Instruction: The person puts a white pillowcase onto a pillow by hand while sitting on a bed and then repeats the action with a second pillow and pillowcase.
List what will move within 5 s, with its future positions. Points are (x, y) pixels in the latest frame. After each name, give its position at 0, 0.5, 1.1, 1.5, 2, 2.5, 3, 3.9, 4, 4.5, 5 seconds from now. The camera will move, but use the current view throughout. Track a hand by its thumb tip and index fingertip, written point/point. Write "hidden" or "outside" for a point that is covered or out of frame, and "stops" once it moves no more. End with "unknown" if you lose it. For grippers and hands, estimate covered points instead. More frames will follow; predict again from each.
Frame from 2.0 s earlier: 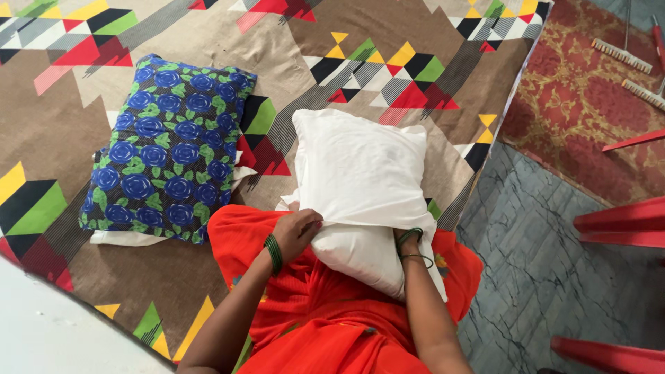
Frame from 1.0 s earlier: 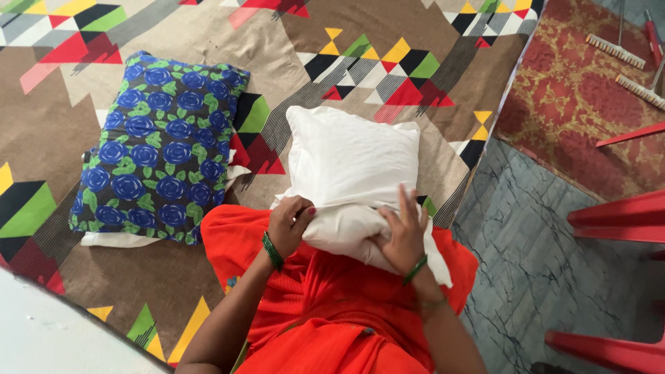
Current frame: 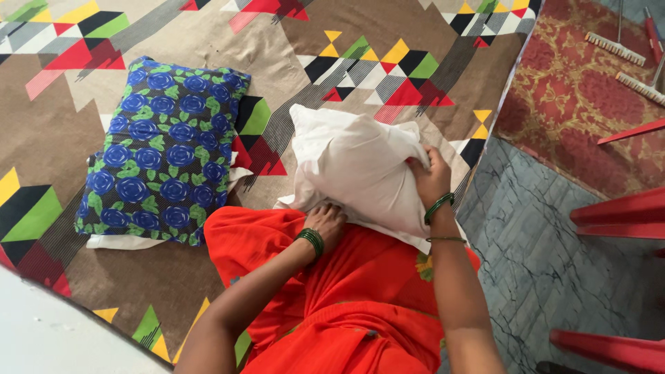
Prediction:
white pillowcase: (327, 135) (322, 135) (322, 136) (319, 136) (341, 152) (345, 171) (346, 175) (348, 194) (345, 192) (347, 183) (343, 180)
off-white pillow: (366, 171) (369, 167) (366, 169) (364, 166) (355, 193) (347, 213) (345, 219) (342, 226) (338, 222) (340, 198) (341, 185)
left hand: (341, 228)/(345, 217) (324, 222)/(321, 205) (326, 222)/(330, 219) (351, 240)/(358, 235) (367, 290)/(372, 267) (330, 286)/(329, 280) (329, 295)/(324, 282) (317, 257)/(318, 248) (318, 244)/(317, 237) (316, 232)/(316, 208) (312, 203)/(307, 194)
right hand: (407, 157)/(417, 148) (413, 152)/(425, 141) (407, 154)/(418, 143) (405, 150)/(417, 136) (382, 185)/(389, 161) (368, 222)/(368, 191) (365, 236)/(361, 196) (337, 270)/(331, 269) (338, 268)/(333, 265) (365, 202)/(359, 208) (382, 199)/(375, 207)

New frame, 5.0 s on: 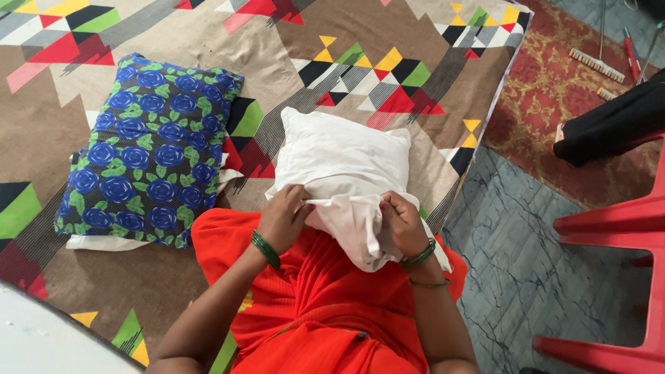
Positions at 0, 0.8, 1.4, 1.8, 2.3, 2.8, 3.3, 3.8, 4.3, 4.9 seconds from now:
white pillowcase: (343, 182) (347, 186) (348, 196) (344, 192) (340, 188) (339, 180) (339, 178) (338, 177) (343, 195) (343, 196)
off-white pillow: (341, 187) (352, 224) (360, 248) (355, 237) (351, 220) (369, 211) (368, 207) (366, 200) (311, 226) (314, 228)
left hand: (311, 204)/(306, 195) (324, 225)/(317, 222) (308, 250)/(319, 243) (353, 279)/(362, 260) (369, 235)/(369, 196) (360, 220)/(350, 194) (355, 212)/(348, 184) (356, 215)/(361, 178) (364, 252)/(373, 235) (371, 264)/(388, 250)
right hand: (381, 201)/(374, 210) (350, 201)/(349, 206) (404, 275)/(413, 242) (404, 261)/(419, 227) (402, 219)/(406, 213) (359, 251)/(358, 245) (367, 253)/(365, 245) (407, 223)/(412, 215) (372, 221)/(373, 208) (412, 226)/(410, 220)

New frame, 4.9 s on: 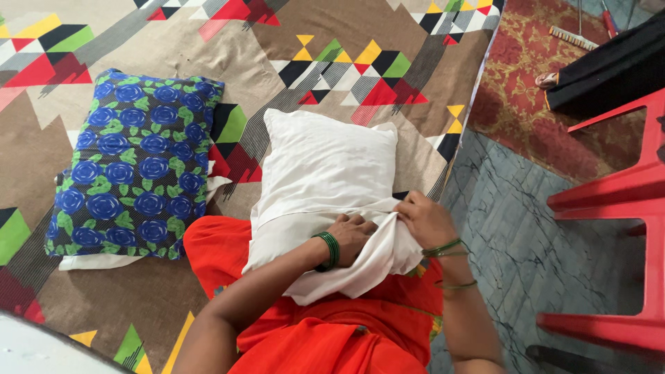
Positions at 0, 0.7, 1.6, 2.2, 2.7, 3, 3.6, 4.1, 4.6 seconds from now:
off-white pillow: (301, 229) (284, 223) (282, 224) (290, 226) (283, 227) (279, 224) (277, 224) (275, 221) (276, 227)
left hand: (361, 258)/(377, 243) (355, 196)/(362, 189) (355, 197)/(369, 197) (359, 224)/(368, 223) (346, 201)/(361, 207) (341, 194)/(355, 199) (334, 194)/(344, 196) (335, 190)/(340, 188) (349, 212)/(353, 203)
right hand: (397, 216)/(395, 210) (355, 235)/(364, 209) (357, 226)/(363, 216) (359, 231)/(358, 226) (343, 244)/(343, 241) (366, 224)/(373, 214) (375, 221)/(379, 221) (369, 234)/(370, 225) (377, 235)/(381, 216)

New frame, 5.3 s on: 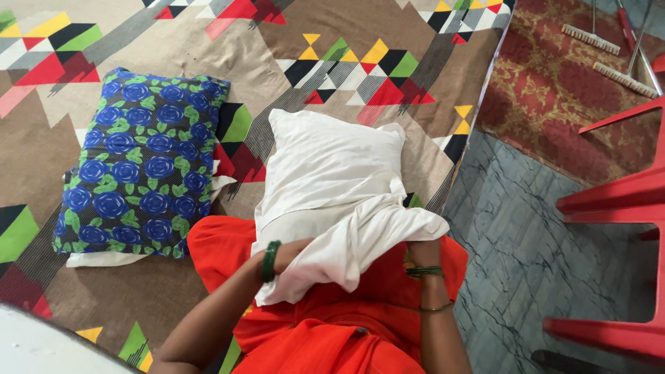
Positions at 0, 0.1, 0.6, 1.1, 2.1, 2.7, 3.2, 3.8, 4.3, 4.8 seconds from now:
white pillowcase: (335, 197) (334, 198) (334, 199) (335, 200) (337, 194) (338, 192) (340, 185) (334, 203) (334, 211) (335, 211)
left hand: (323, 253)/(336, 235) (314, 245)/(324, 236) (311, 257)/(325, 234) (302, 213)/(302, 202) (258, 189)/(257, 182) (301, 240)/(303, 190) (240, 198)/(251, 167) (241, 190)/(233, 174) (319, 247)/(322, 228) (316, 265)/(323, 247)
right hand: (408, 230)/(409, 215) (408, 230)/(411, 217) (411, 232)/(415, 223) (412, 233)/(416, 226) (415, 226)/(418, 216) (416, 228)/(419, 216) (434, 211)/(435, 205) (452, 237)/(440, 215) (389, 237)/(390, 211) (359, 229)/(362, 213)

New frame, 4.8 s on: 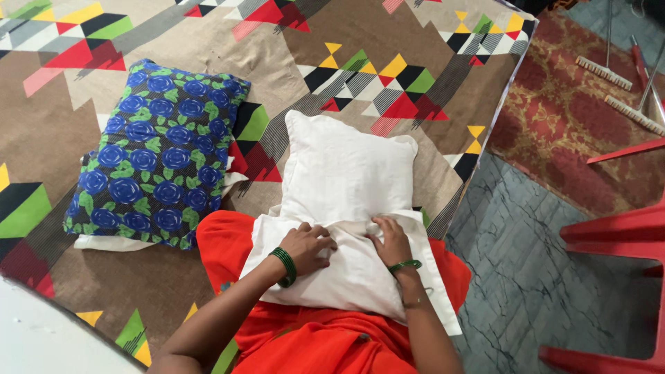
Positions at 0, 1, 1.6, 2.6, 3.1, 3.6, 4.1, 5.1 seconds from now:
left hand: (326, 266)/(334, 248) (309, 201)/(307, 200) (310, 198)/(310, 196) (338, 204)/(343, 196) (346, 220)/(343, 199) (342, 212)/(336, 208) (342, 201)/(337, 201) (360, 235)/(361, 225)
right hand: (370, 234)/(374, 217) (429, 214)/(433, 211) (414, 221)/(417, 219) (388, 209)/(389, 205) (378, 214)/(387, 206) (385, 212)/(385, 212) (376, 218)/(384, 209) (388, 213)/(389, 212)

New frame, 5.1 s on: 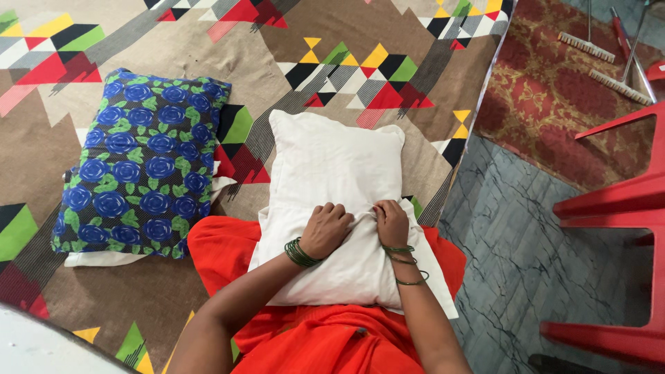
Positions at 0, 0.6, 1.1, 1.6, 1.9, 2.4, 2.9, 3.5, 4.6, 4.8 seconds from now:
left hand: (349, 230)/(350, 220) (350, 231)/(347, 223) (351, 233)/(352, 230) (350, 244)/(359, 239) (352, 251)/(361, 246) (350, 244)/(359, 237) (348, 227)/(345, 216) (326, 168)/(305, 149) (292, 205)/(290, 194) (284, 200)/(280, 197)
right hand: (376, 207)/(377, 206) (378, 207)/(379, 206) (387, 209)/(390, 205) (397, 206)/(404, 202) (422, 188)/(422, 182) (370, 217)/(373, 212) (388, 161)/(392, 159) (346, 205)/(348, 196) (395, 208)/(396, 202) (400, 219)/(407, 217)

